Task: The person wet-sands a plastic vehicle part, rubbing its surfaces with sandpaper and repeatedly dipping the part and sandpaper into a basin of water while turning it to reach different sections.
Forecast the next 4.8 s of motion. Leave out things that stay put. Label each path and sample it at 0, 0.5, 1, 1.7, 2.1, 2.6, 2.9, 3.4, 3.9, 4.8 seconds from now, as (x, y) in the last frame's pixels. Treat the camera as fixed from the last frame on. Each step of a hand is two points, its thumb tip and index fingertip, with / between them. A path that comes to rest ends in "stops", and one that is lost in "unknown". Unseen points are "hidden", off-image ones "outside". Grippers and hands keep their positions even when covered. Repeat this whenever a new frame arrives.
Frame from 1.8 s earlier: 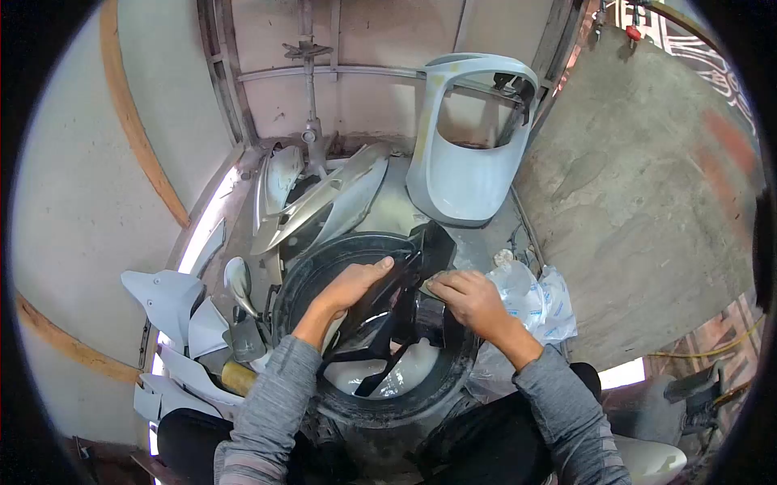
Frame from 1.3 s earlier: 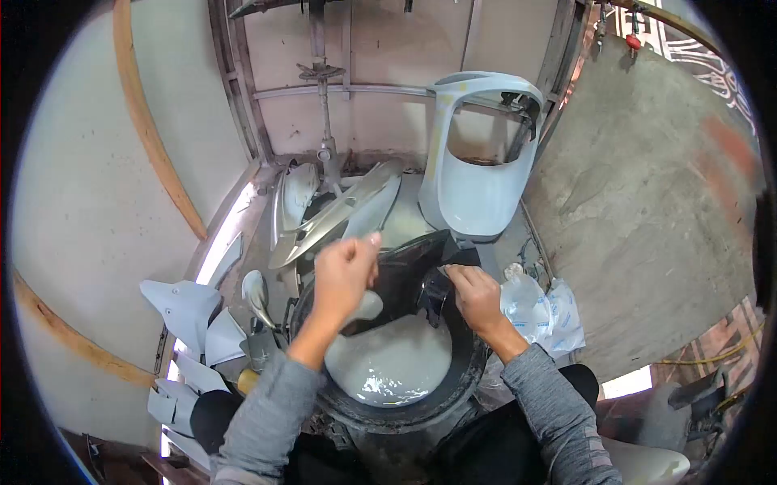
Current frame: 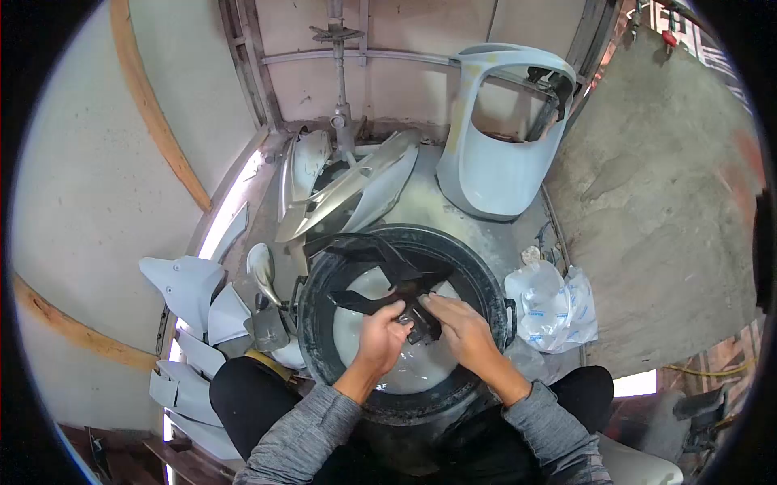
glossy black plastic vehicle part: (398, 276) (395, 280) (395, 283) (395, 275) (395, 276) (384, 272) (387, 275) (386, 269) (380, 267) (388, 261)
gray sandpaper sheet: (439, 292) (451, 299) (448, 302) (445, 297) (450, 297) (456, 298) (440, 300) (435, 302) (428, 311) (445, 305)
left hand: (396, 302)/(408, 295) (378, 297)/(402, 288) (383, 310)/(403, 294) (381, 305)/(403, 289) (365, 305)/(389, 291) (349, 305)/(369, 292) (359, 304)/(370, 291) (363, 294)/(384, 284) (365, 289)/(385, 283) (389, 290)/(397, 277)
right hand: (448, 322)/(431, 300) (432, 331)/(422, 310) (425, 324)/(418, 308) (423, 330)/(416, 314) (431, 323)/(426, 305) (443, 317)/(438, 298) (417, 339)/(412, 316) (409, 345)/(403, 323) (405, 354)/(399, 331) (418, 340)/(413, 324)

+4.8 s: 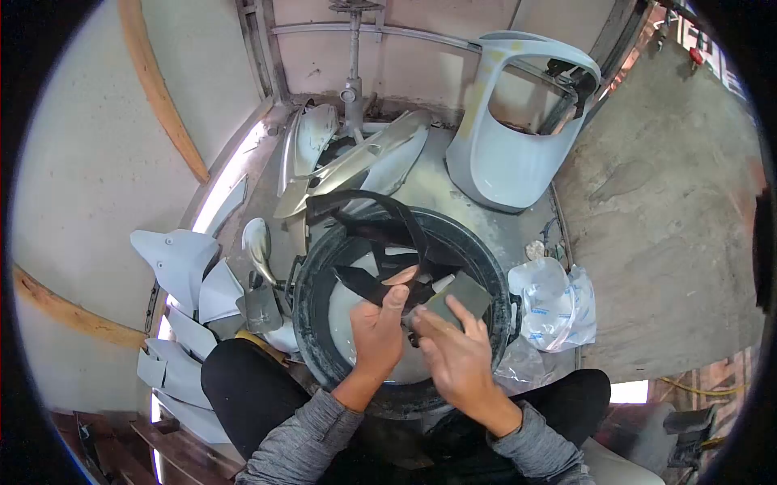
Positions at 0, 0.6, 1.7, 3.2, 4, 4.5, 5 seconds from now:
glossy black plastic vehicle part: (403, 249) (402, 258) (407, 256) (425, 257) (420, 256) (395, 266) (396, 266)
gray sandpaper sheet: (459, 301) (474, 286) (481, 281) (479, 290) (481, 292) (470, 296) (464, 299)
left hand: (403, 283)/(411, 267) (399, 283)/(411, 261) (407, 290)/(421, 269) (394, 286)/(422, 267) (372, 277)/(417, 271) (374, 292)/(393, 282) (383, 293)/(398, 296)
right hand: (428, 336)/(423, 319) (432, 326)/(432, 306) (440, 319)/(437, 308) (451, 314)/(438, 306) (455, 316)/(447, 292) (438, 331)/(429, 305) (429, 336)/(423, 309)

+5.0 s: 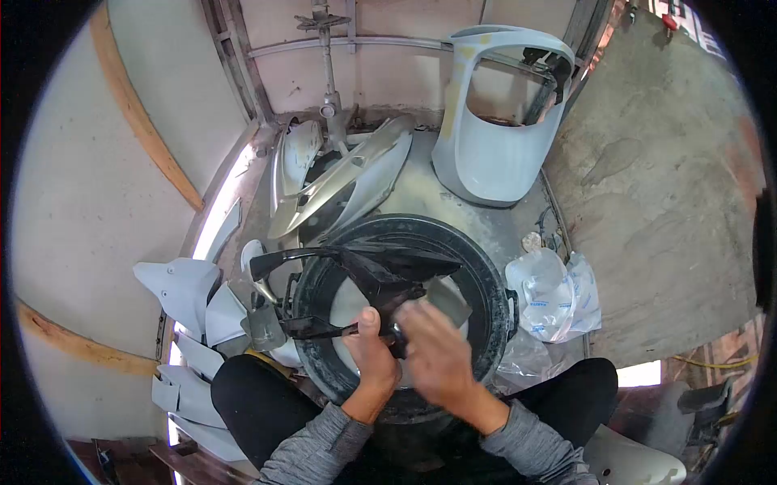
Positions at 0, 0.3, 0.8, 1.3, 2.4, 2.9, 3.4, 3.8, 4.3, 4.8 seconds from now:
glossy black plastic vehicle part: (376, 276) (373, 277) (376, 275) (382, 267) (380, 267) (384, 269) (393, 267) (393, 265) (380, 268) (437, 261)
gray sandpaper sheet: (447, 302) (450, 300) (447, 304) (441, 308) (441, 315) (454, 300) (467, 294) (458, 299) (473, 291) (521, 266)
left hand: (365, 304)/(383, 304) (361, 310)/(382, 311) (358, 300)/(373, 284) (381, 294)/(383, 290) (386, 285)/(390, 281) (371, 290)/(386, 281) (381, 298)/(393, 291) (375, 294)/(391, 283) (332, 300)/(353, 284) (369, 312)/(390, 317)
right hand: (416, 341)/(407, 315) (425, 333)/(415, 308) (419, 339)/(410, 313) (416, 350)/(406, 322) (419, 361)/(400, 336) (431, 339)/(413, 317) (437, 328)/(424, 305) (430, 330)/(419, 306) (453, 316)/(450, 288) (502, 289)/(496, 261)

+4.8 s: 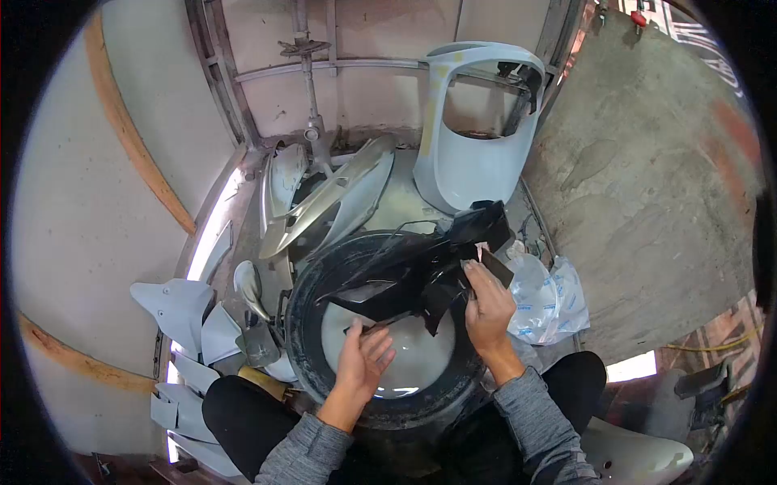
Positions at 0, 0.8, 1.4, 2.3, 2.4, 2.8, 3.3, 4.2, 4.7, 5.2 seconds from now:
glossy black plastic vehicle part: (415, 269) (456, 297) (454, 291) (459, 286) (460, 285) (458, 288) (457, 292) (459, 285) stops
gray sandpaper sheet: (494, 269) (501, 298) (503, 282) (506, 282) (503, 283) (510, 283) (508, 296) (497, 307) (504, 294) (508, 286)
left hand: (355, 321)/(376, 326) (428, 338)/(428, 280) (438, 323)/(446, 266) (442, 323)/(447, 265) (441, 321)/(448, 262) (438, 326)/(445, 269) (437, 329)/(444, 271) (437, 323)/(446, 263) stops
right hand: (479, 292)/(469, 266) (486, 323)/(476, 303) (490, 307)/(480, 296) (491, 304)/(483, 293) (487, 309)/(477, 298) (495, 304)/(484, 294) (491, 317)/(483, 298) (482, 335)/(472, 315) (483, 324)/(471, 309) (486, 310)/(478, 293)

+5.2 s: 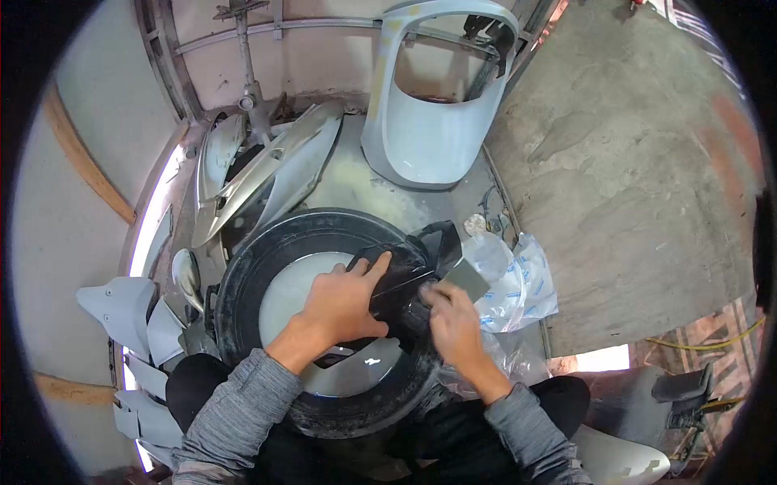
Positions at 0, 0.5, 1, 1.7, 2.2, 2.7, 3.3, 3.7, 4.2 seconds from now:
glossy black plastic vehicle part: (401, 281) (399, 283) (403, 285) (402, 288) (401, 277) (408, 260) (405, 256) (397, 259) (403, 253)
gray sandpaper sheet: (464, 283) (462, 278) (463, 283) (464, 285) (452, 287) (444, 287) (457, 276) (427, 302) (451, 289)
left hand: (377, 329)/(382, 254) (375, 327)/(383, 255) (375, 330)/(383, 257) (377, 328)/(378, 266) (394, 313)/(373, 281) (389, 315)/(387, 245) (389, 316)/(383, 244) (386, 311)/(373, 244) (378, 313)/(376, 240)
right hand: (435, 311)/(425, 290) (447, 299)/(432, 286) (444, 301)/(433, 289) (437, 318)/(437, 288) (433, 317)/(424, 292) (429, 323)/(411, 302) (425, 320)/(416, 300) (400, 349)/(387, 330) (427, 324)/(412, 303)

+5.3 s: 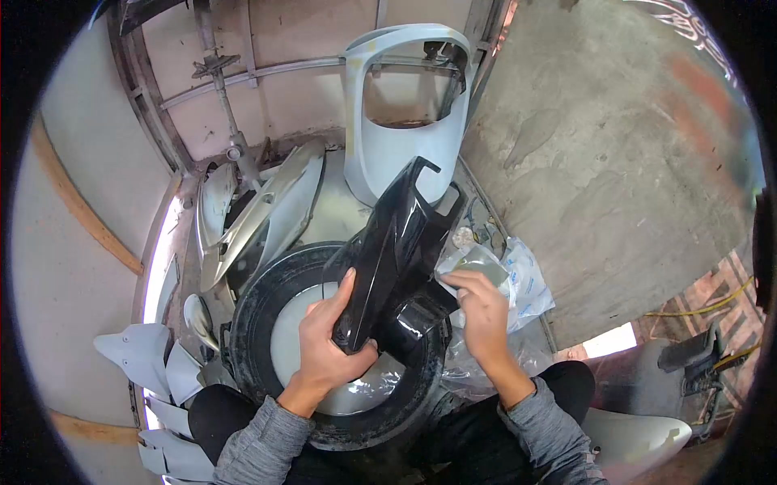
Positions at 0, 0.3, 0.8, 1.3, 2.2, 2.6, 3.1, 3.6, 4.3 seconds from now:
glossy black plastic vehicle part: (395, 269) (397, 268) (382, 266) (380, 268) (378, 270) (376, 280) (370, 285) (360, 286) (379, 258)
gray sandpaper sheet: (478, 267) (476, 271) (454, 285) (453, 282) (440, 310) (439, 307) (420, 305) (408, 310) (455, 277)
left hand: (368, 346)/(350, 272) (370, 352)/(358, 278) (387, 346)/(363, 279) (373, 348)/(354, 277) (367, 342)/(352, 273) (363, 339)/(349, 274) (361, 332)/(345, 275) (362, 323)/(340, 271) (365, 338)/(349, 268)
right hand: (467, 293)/(449, 278) (444, 307)/(435, 289) (415, 318)/(409, 295) (425, 314)/(414, 291) (421, 348)/(406, 329) (420, 342)/(405, 321) (396, 354)/(382, 328) (391, 374)/(373, 344) (431, 319)/(417, 296)

